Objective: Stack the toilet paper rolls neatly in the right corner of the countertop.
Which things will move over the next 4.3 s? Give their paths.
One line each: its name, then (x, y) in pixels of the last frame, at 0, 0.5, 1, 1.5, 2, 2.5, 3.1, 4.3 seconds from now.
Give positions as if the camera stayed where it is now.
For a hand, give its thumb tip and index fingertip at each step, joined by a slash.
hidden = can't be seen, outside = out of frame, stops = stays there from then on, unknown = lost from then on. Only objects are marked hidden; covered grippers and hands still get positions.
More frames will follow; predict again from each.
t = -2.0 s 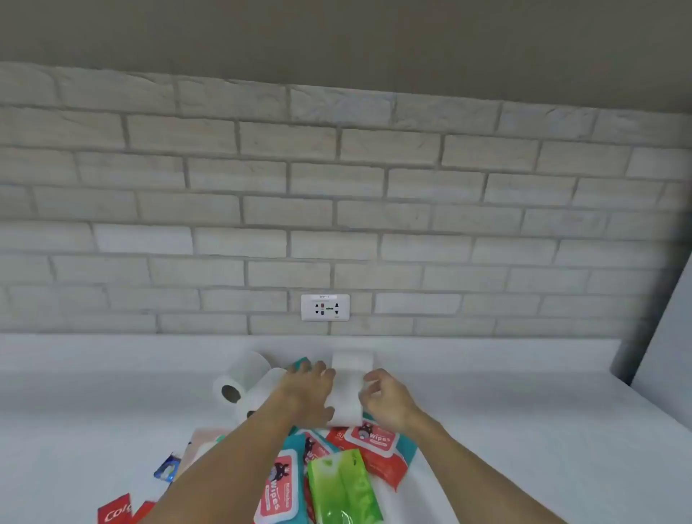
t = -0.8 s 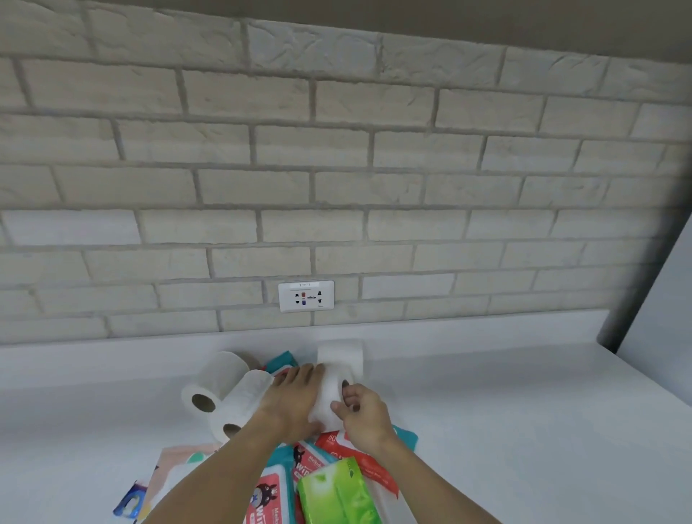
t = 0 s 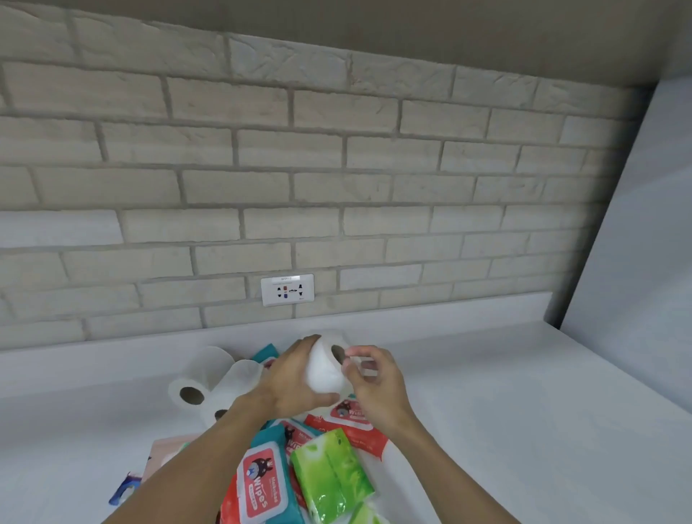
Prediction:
white toilet paper roll: (329, 365) (391, 380) (465, 370) (524, 346) (551, 322) (556, 314) (550, 318) (548, 319)
left hand: (343, 397)/(326, 339) (405, 405)/(385, 344) (479, 364)/(462, 337) (521, 321)/(519, 321) (544, 295)/(545, 302) (545, 297)/(560, 300) (548, 314)/(549, 303) (541, 310)/(528, 304)
right hand: (346, 361)/(345, 354) (423, 365)/(420, 370) (484, 352)/(471, 356) (545, 330)/(545, 331) (573, 313)/(577, 304) (580, 306)/(573, 296) (579, 300)/(563, 300) (577, 302)/(574, 296)

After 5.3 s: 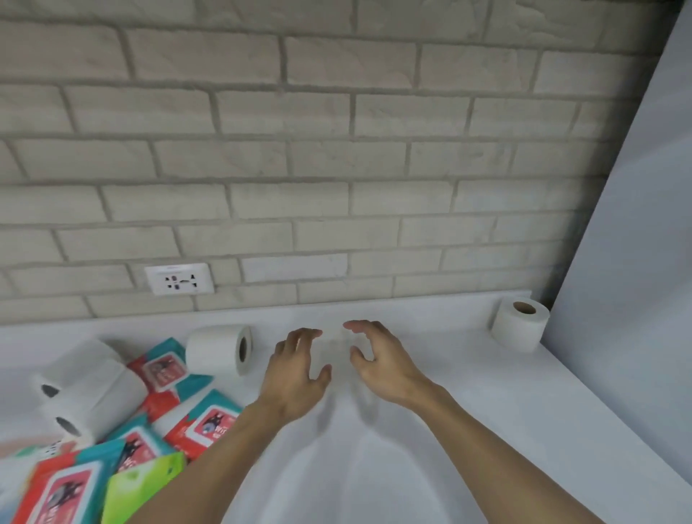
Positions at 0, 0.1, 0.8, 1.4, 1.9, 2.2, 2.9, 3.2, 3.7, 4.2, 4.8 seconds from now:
white toilet paper roll: (218, 351) (218, 351) (218, 351) (232, 350) (229, 352) (233, 354) (283, 377) (327, 378) (414, 385) (482, 379) (541, 366)
left hand: (331, 364)/(320, 329) (306, 369)/(295, 333) (216, 367)/(214, 316) (215, 365)/(221, 321) (218, 366)/(218, 319) (216, 377)/(225, 324) (265, 415)/(276, 347) (316, 423)/(316, 351) (418, 400)/(410, 354) (470, 346)/(475, 345) (524, 338)/(545, 343)
right hand: (352, 346)/(344, 323) (327, 357)/(318, 336) (219, 365)/(231, 349) (221, 345)/(230, 346) (221, 350)/(230, 348) (224, 355)/(236, 350) (308, 364)/(304, 366) (348, 382)/(344, 389) (439, 377)/(427, 377) (519, 363)/(513, 371) (583, 351)/(567, 347)

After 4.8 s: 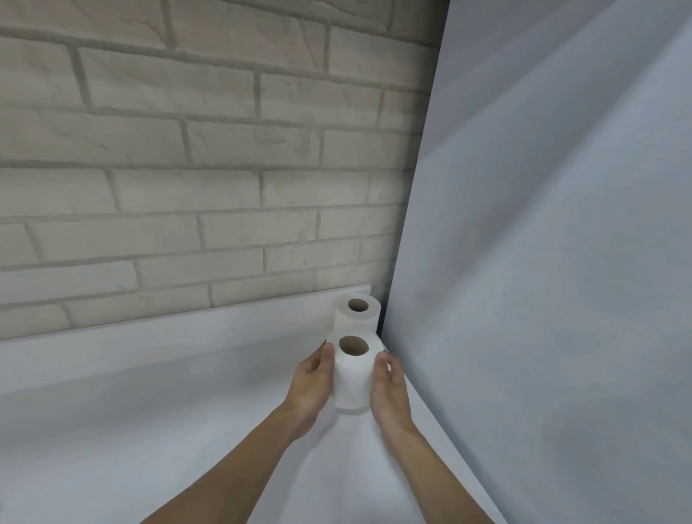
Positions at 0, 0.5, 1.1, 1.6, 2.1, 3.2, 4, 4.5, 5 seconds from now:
white toilet paper roll: (354, 371) (379, 354) stops
left hand: (330, 345)/(352, 347) (362, 341)/(376, 334) (366, 337)/(369, 334) (361, 338)/(352, 336) (334, 363)/(326, 348) outside outside outside outside
right hand: (383, 352)/(376, 347) (407, 334)/(394, 333) (406, 329)/(396, 327) (404, 330)/(408, 325) (382, 345)/(379, 328) outside outside outside outside

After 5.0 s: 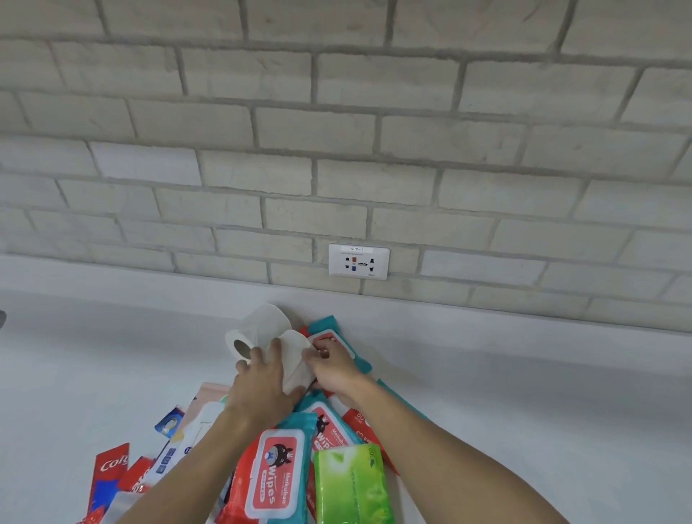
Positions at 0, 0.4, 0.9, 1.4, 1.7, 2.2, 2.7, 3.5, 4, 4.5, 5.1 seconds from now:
white toilet paper roll: (294, 361) (298, 361) (359, 364) (431, 401) (498, 403) (628, 404) outside outside outside outside outside
left hand: (307, 382)/(278, 337) (312, 388)/(278, 330) (361, 395)/(337, 327) (435, 430)/(435, 360) (508, 435)/(491, 358) (668, 449)/(623, 355) outside outside outside outside outside
right hand: (304, 346)/(308, 341) (307, 356)/(312, 344) (369, 372)/(373, 352) (457, 413)/(455, 388) (545, 409)/(552, 373) outside/(657, 389) outside outside outside outside outside

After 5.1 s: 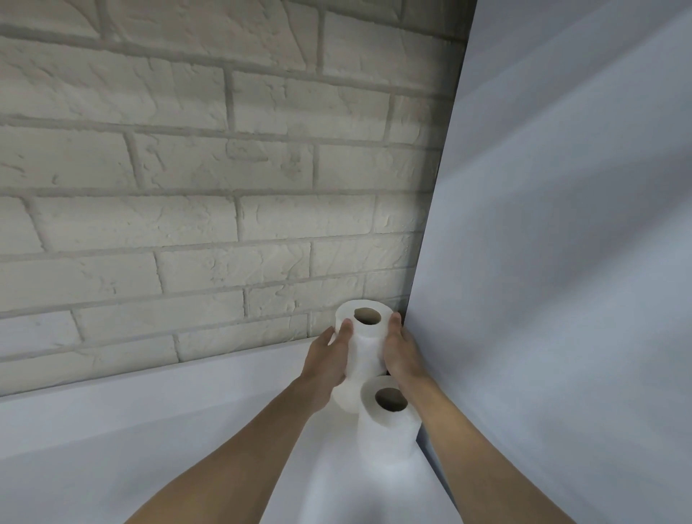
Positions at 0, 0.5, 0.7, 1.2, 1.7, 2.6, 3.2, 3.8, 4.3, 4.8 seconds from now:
left hand: (351, 317)/(348, 325) (335, 334)/(322, 332) (316, 352)/(305, 341) (167, 465)/(160, 410) outside outside outside outside outside outside
right hand: (399, 312)/(383, 318) (399, 314)/(386, 316) (383, 328)/(372, 315) (227, 422)/(217, 397) outside outside outside outside outside outside

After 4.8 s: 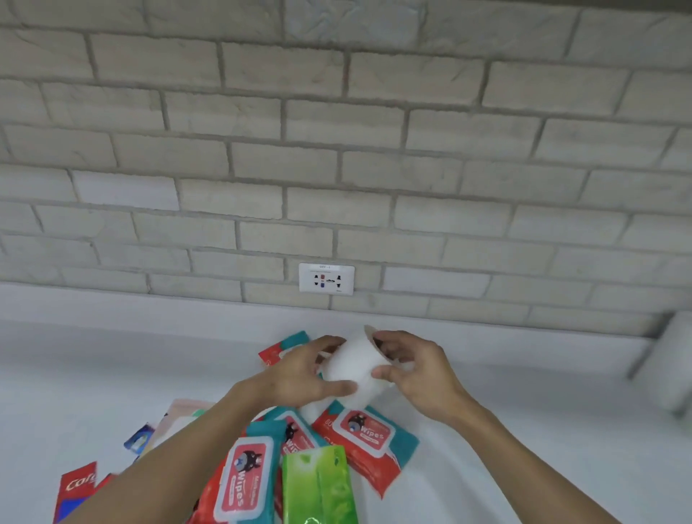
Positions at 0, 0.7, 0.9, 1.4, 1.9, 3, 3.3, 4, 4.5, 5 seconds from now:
white toilet paper roll: (356, 370) (527, 422) (563, 419) (684, 416) outside outside outside outside outside outside
left hand: (357, 385)/(349, 341) (533, 412)/(532, 401) (578, 410)/(564, 397) outside/(678, 381) outside outside outside outside outside (641, 440)/(622, 399)
right hand: (372, 372)/(372, 335) (563, 429)/(555, 398) (634, 410)/(636, 380) outside outside outside outside outside outside outside/(686, 401)

